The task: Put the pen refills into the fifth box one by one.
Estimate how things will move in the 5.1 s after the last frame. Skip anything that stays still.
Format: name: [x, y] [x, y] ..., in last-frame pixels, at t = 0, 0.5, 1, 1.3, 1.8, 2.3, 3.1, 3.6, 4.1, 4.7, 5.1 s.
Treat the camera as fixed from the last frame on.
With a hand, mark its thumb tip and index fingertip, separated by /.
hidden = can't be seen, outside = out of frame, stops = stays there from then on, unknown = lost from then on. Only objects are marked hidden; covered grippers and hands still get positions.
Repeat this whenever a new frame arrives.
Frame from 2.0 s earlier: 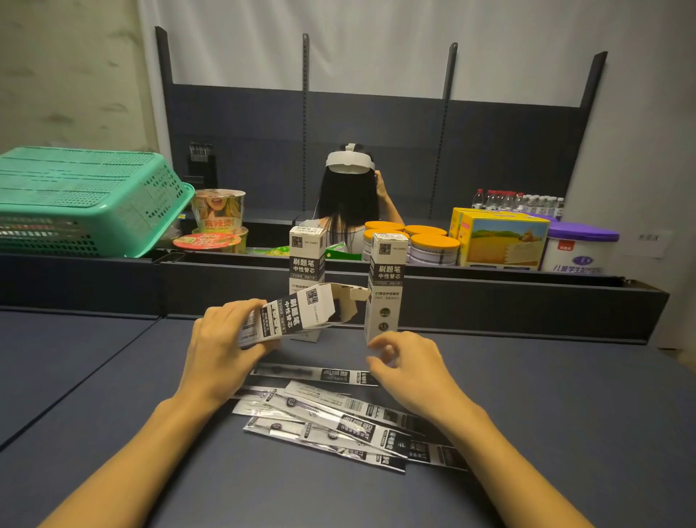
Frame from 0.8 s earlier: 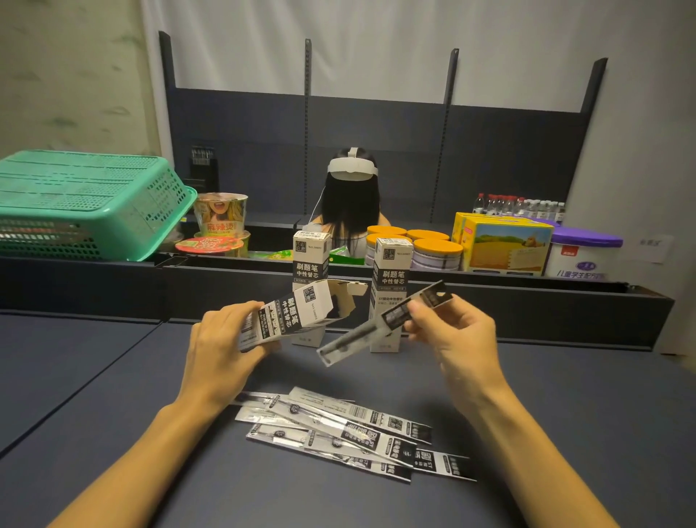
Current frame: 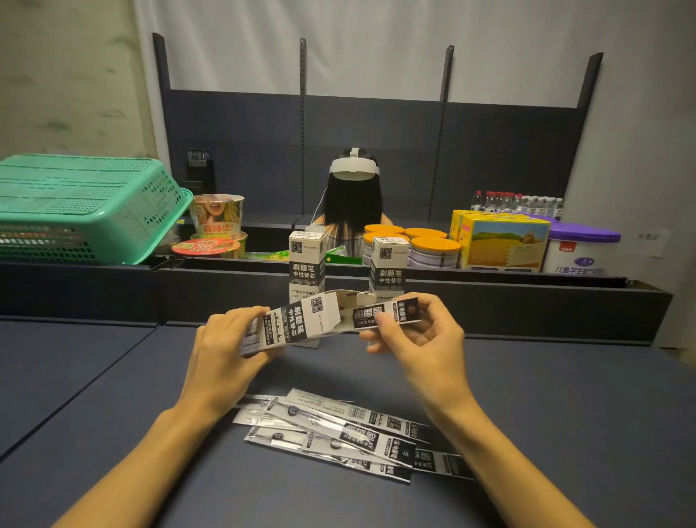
pen refill in sleeve: [359, 415] [359, 415] [359, 415] [359, 415] [359, 415] [357, 413] [424, 300] [370, 316] [352, 319] stops
right hand: [382, 316]/[390, 307] [375, 320]/[391, 301] [373, 326]/[376, 312] [367, 336]/[358, 326] [369, 350]/[364, 349] [377, 432]/[383, 416] [443, 285]/[443, 286] [390, 313]/[392, 308] [387, 315]/[414, 293] [366, 329]/[371, 312] [361, 333]/[364, 319]

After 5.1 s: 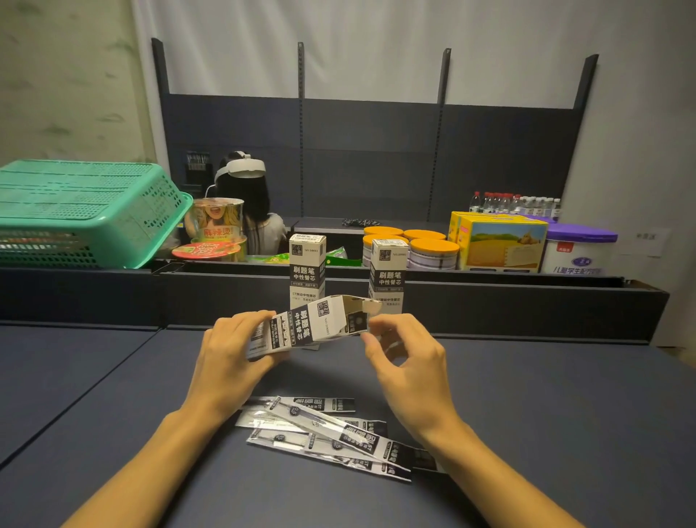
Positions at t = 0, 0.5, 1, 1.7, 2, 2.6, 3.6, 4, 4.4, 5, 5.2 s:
open white and black refill box: [299, 326] [299, 326] [295, 323] [290, 320] [286, 318] [289, 322] [294, 325] stops
pen refill in sleeve: [340, 431] [340, 431] [341, 432] [349, 351] [388, 319] [389, 297] [353, 317] [349, 324] hidden hidden hidden
right hand: [362, 335]/[364, 321] [358, 343]/[350, 323] [348, 440]/[364, 430] [371, 322]/[372, 321] [411, 285]/[410, 291] [418, 286]/[414, 291] [372, 321]/[370, 313] [355, 331]/[353, 324] [348, 335]/[346, 329] [345, 336]/[337, 326] [336, 349]/[332, 328]

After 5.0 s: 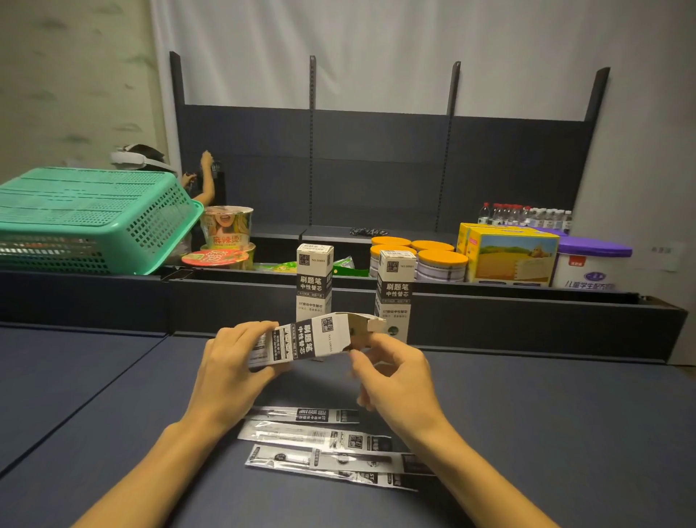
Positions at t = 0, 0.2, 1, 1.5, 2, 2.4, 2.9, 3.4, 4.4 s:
open white and black refill box: [301, 339] [301, 339] [301, 339] [288, 331] [291, 333] [289, 330] [288, 330] [292, 333] [298, 334]
pen refill in sleeve: [299, 415] [299, 415] [299, 415] [299, 415] [299, 415] [326, 371] [409, 319] [396, 315] [354, 327]
right hand: [350, 349]/[342, 338] [341, 361]/[337, 340] [341, 370]/[337, 328] [364, 387]/[363, 383] [333, 417]/[339, 411] [362, 352]/[370, 350] [453, 293]/[452, 299] [441, 297]/[436, 302] [370, 344]/[371, 316]

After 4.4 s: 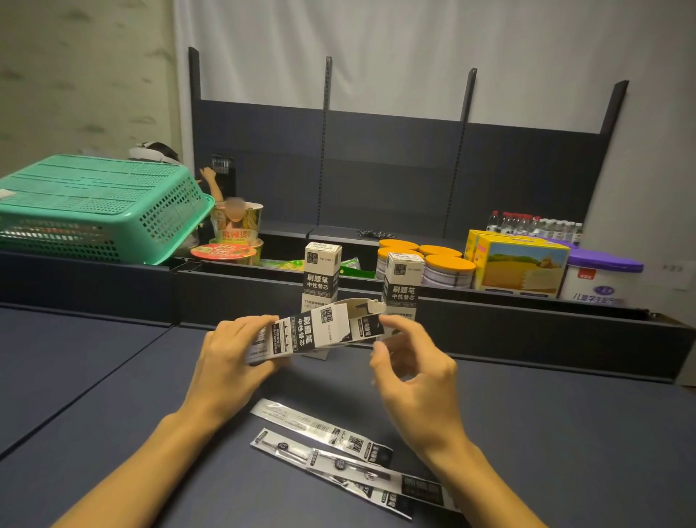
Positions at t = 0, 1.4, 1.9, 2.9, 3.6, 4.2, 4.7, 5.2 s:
open white and black refill box: [302, 331] [305, 339] [309, 345] [306, 341] [308, 345] [302, 333] [301, 333] [297, 328]
pen refill in sleeve: [322, 432] [322, 432] [322, 432] [322, 432] [322, 432] [322, 432] [325, 433] [380, 357]
right hand: [374, 345]/[378, 318] [360, 344]/[362, 342] [357, 343]/[348, 336] [362, 334]/[353, 334] [359, 342]/[348, 338] [372, 338]/[366, 356] [342, 447]/[355, 439] [396, 328]/[397, 329]

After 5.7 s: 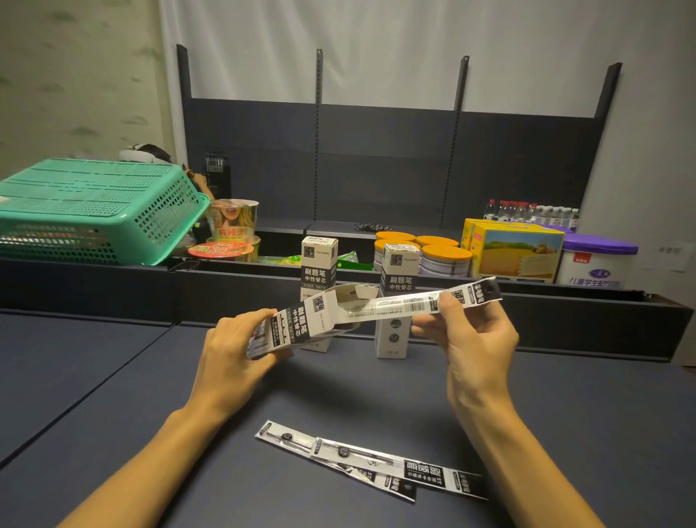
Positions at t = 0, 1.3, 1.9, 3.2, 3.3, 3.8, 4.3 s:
open white and black refill box: [295, 322] [303, 331] [308, 336] [308, 341] [308, 342] [316, 351] [314, 344]
pen refill in sleeve: [419, 303] [357, 325] [361, 328] hidden hidden hidden hidden
left hand: [286, 353]/[274, 312] [285, 358]/[280, 315] [291, 358]/[285, 316] [288, 363]/[287, 319] [287, 367]/[286, 320] [291, 373]/[296, 324] [291, 365]/[293, 319]
right hand: [443, 293]/[444, 295] [361, 336]/[363, 327] [360, 338]/[366, 322] [357, 338]/[354, 338] [355, 340]/[353, 336] [352, 359]/[356, 345] [354, 347]/[349, 332]

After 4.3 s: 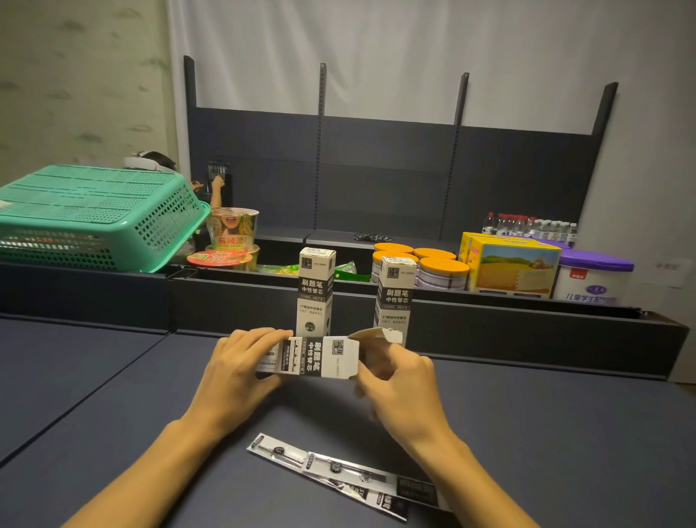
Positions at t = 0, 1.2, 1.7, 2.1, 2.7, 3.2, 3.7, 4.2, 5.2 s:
open white and black refill box: [309, 356] [301, 343] [297, 337] [288, 333] [288, 331] [291, 336] [297, 337] [300, 339] [308, 348]
pen refill in sleeve: [389, 483] [389, 485] [355, 414] [359, 371] [427, 309] [411, 314] [390, 323] [354, 334] hidden
left hand: [285, 377]/[288, 330] [282, 370]/[278, 326] [282, 365]/[272, 324] [279, 362]/[266, 322] [278, 364]/[263, 322] [282, 366]/[270, 324] [283, 366]/[273, 324] [277, 372]/[274, 324] [282, 379]/[282, 328]
right hand: [349, 360]/[344, 345] [410, 499]/[411, 469] [375, 410]/[384, 405] [372, 364]/[381, 340] [442, 300]/[446, 303] [432, 305]/[435, 305] [408, 316]/[409, 317] [414, 315]/[410, 325] [357, 354]/[355, 351]

